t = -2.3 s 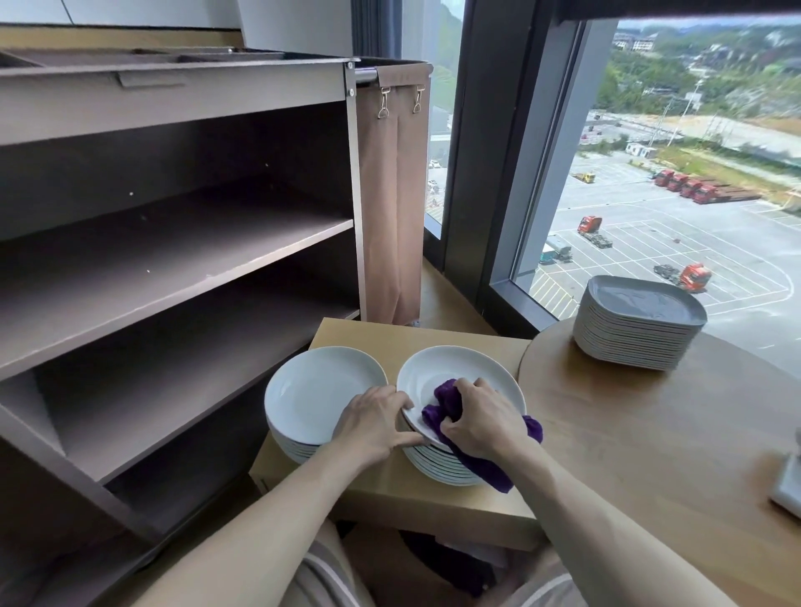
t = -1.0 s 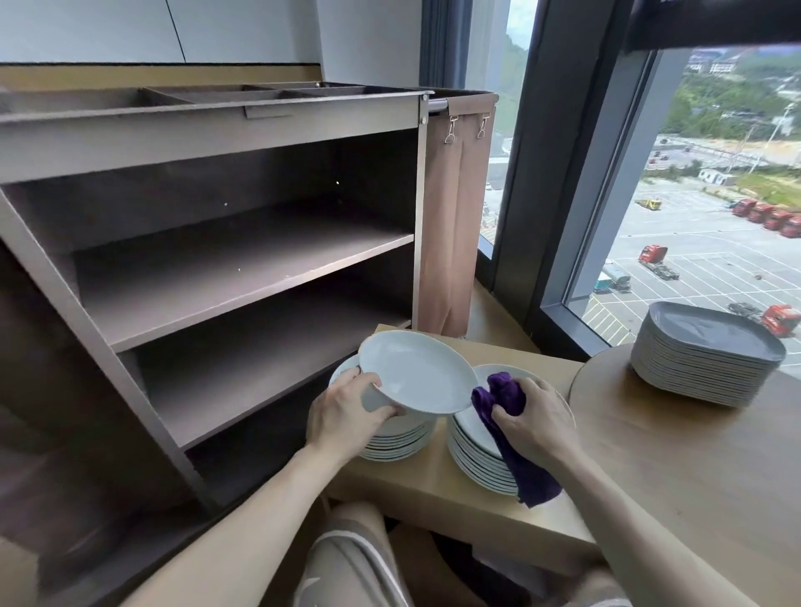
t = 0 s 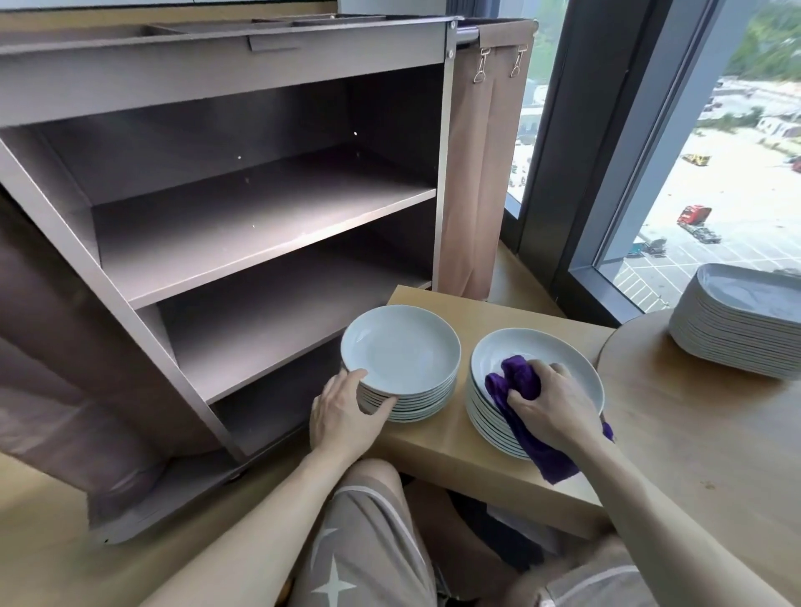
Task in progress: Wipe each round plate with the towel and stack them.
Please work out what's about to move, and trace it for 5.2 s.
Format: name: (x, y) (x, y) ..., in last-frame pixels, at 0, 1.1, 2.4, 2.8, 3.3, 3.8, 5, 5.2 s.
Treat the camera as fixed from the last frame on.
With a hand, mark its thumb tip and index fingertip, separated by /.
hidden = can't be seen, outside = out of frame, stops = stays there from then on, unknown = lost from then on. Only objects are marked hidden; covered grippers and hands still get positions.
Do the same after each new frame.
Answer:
purple towel: (532, 419) (579, 412) (582, 410) (564, 393) (524, 383) (533, 416) (528, 396) (519, 404)
left hand: (395, 399)/(367, 375) (498, 404)/(477, 340) stops
right hand: (512, 386)/(523, 375) (554, 383)/(556, 368) (550, 385)/(556, 371) (532, 366)/(539, 354) (492, 371)/(496, 349) (504, 393)/(510, 379) (494, 363)/(505, 356) (489, 372)/(494, 360)

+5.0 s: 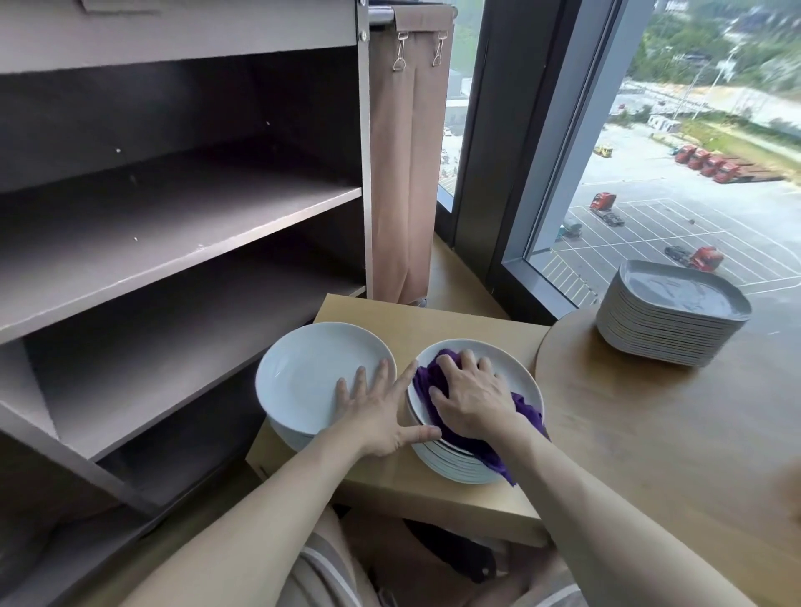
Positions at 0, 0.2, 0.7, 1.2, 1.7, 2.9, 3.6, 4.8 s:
purple towel: (469, 415) (461, 425) (520, 441) (504, 404) (463, 415) (506, 405) (473, 426) (501, 440)
left hand: (439, 431)/(413, 359) (441, 429)/(414, 356) (441, 430)/(413, 356) (437, 431)/(413, 359) (439, 432)/(413, 358) (439, 438)/(412, 359) (428, 430)/(412, 358) (440, 437)/(432, 373)
right hand: (432, 382)/(443, 373) (427, 394)/(432, 378) (483, 409)/(485, 389) (459, 375)/(472, 365) (426, 388)/(436, 375) (463, 375)/(475, 364) (426, 415)/(429, 387) (466, 417)/(482, 388)

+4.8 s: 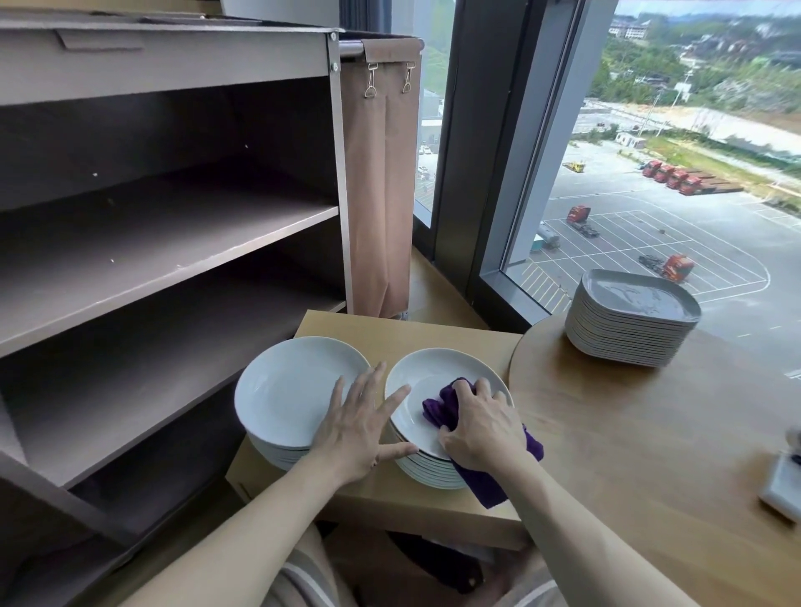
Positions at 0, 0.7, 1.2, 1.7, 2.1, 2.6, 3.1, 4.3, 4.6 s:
purple towel: (476, 444) (469, 432) (478, 435) (479, 443) (453, 444) (456, 451) (468, 444) (447, 435) (448, 399)
round white plate: (448, 402) (448, 402) (442, 398) (422, 385) (331, 354) (299, 387) (307, 386) stops
left hand: (417, 444)/(408, 382) (420, 442)/(399, 437) (394, 445)/(387, 438) (370, 387)/(373, 409) (281, 397)/(289, 407) (248, 461)/(267, 452) (325, 445)/(314, 440) (405, 449)/(390, 380) (404, 447)/(389, 379)
right hand: (442, 423)/(456, 395) (446, 414)/(457, 389) (453, 410)/(472, 380) (458, 414)/(478, 382) (435, 411)/(459, 378) (436, 425)/(456, 390) (450, 416)/(465, 386) (410, 420)/(405, 392) (416, 384)/(423, 370)

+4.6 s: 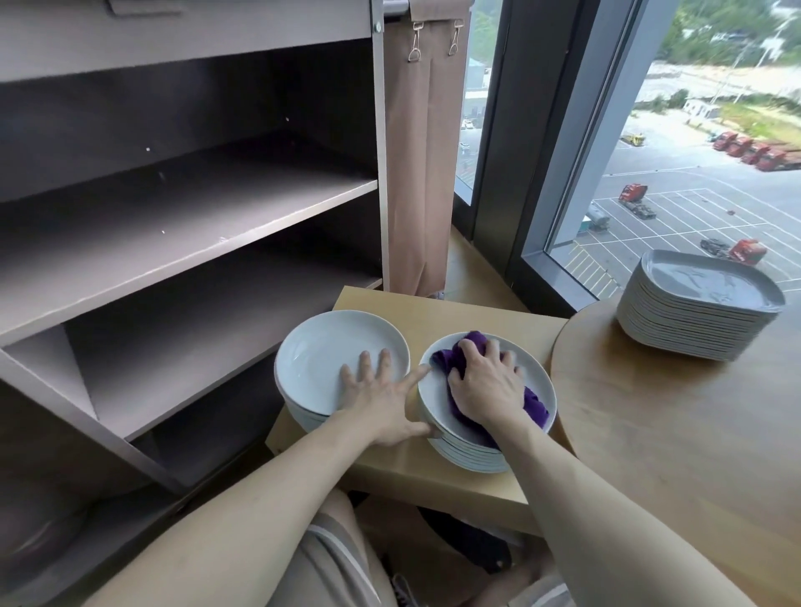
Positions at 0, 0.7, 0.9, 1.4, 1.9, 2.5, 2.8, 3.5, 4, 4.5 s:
purple towel: (486, 382) (493, 441) (478, 434) (470, 412) (531, 398) (485, 447) (469, 433) (486, 396) (521, 422) (465, 431)
right hand: (453, 365)/(460, 351) (466, 415)/(466, 397) (450, 407)/(444, 392) (434, 379)/(440, 366) (490, 375)/(501, 361) (454, 413)/(449, 391) (433, 393)/(434, 373) (451, 364)/(461, 348) (491, 412)/(483, 379) (435, 399)/(427, 376)

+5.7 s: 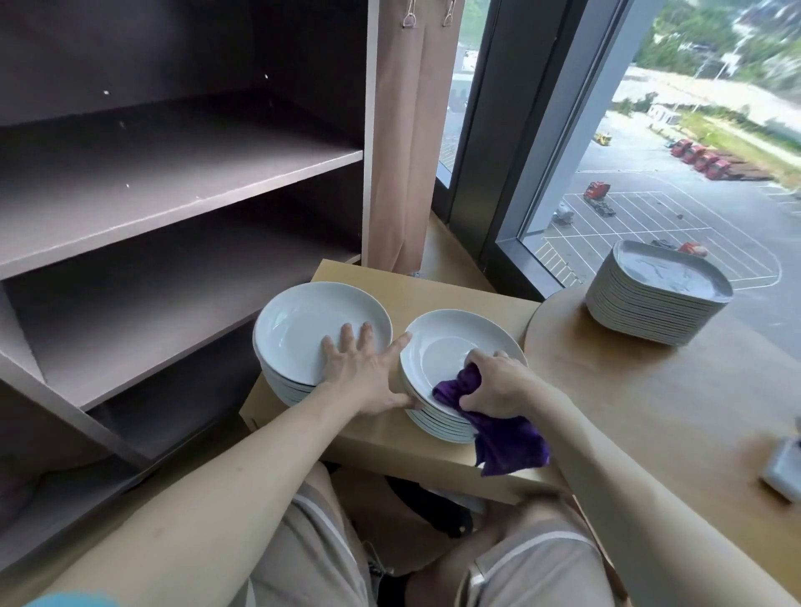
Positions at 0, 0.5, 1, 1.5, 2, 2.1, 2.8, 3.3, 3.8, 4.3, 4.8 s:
purple towel: (494, 423) (471, 410) (475, 410) (510, 432) (511, 440) (511, 441) (486, 447) (470, 428) (474, 406) (472, 408) (451, 391)
round white plate: (463, 360) (463, 360) (463, 360) (466, 364) (467, 352) (462, 349) (349, 325) (331, 333) stops
left hand: (421, 399)/(406, 325) (425, 402)/(407, 327) (428, 393)/(423, 393) (418, 389)/(421, 397) (406, 365)/(430, 368) (404, 359)/(430, 366) (302, 365)/(327, 367) (311, 390)/(325, 386) (351, 393)/(338, 369) (411, 399)/(411, 337) (425, 406)/(402, 345)
right hand: (462, 399)/(466, 370) (461, 384)/(474, 359) (464, 389)/(482, 362) (500, 417)/(516, 385) (502, 412)/(522, 383) (504, 413)/(522, 383) (475, 415)/(493, 387) (458, 397)/(474, 367) (464, 370)/(474, 349) (455, 396)/(456, 365) (419, 364)/(418, 346)

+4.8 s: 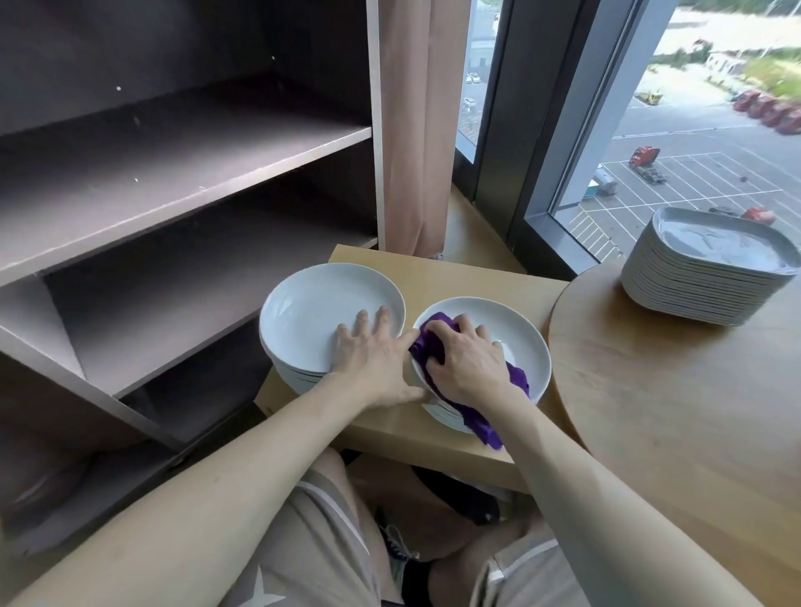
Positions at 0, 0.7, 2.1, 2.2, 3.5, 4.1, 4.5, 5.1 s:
purple towel: (466, 379) (537, 371) (474, 361) (496, 361) (470, 365) (520, 391) (492, 408) (468, 381)
right hand: (431, 351)/(431, 332) (506, 369)/(501, 339) (446, 329)/(451, 313) (465, 328)/(471, 315) (437, 335)/(441, 325) (485, 367)/(494, 351) (463, 373)/(470, 365) (428, 346)/(434, 334)

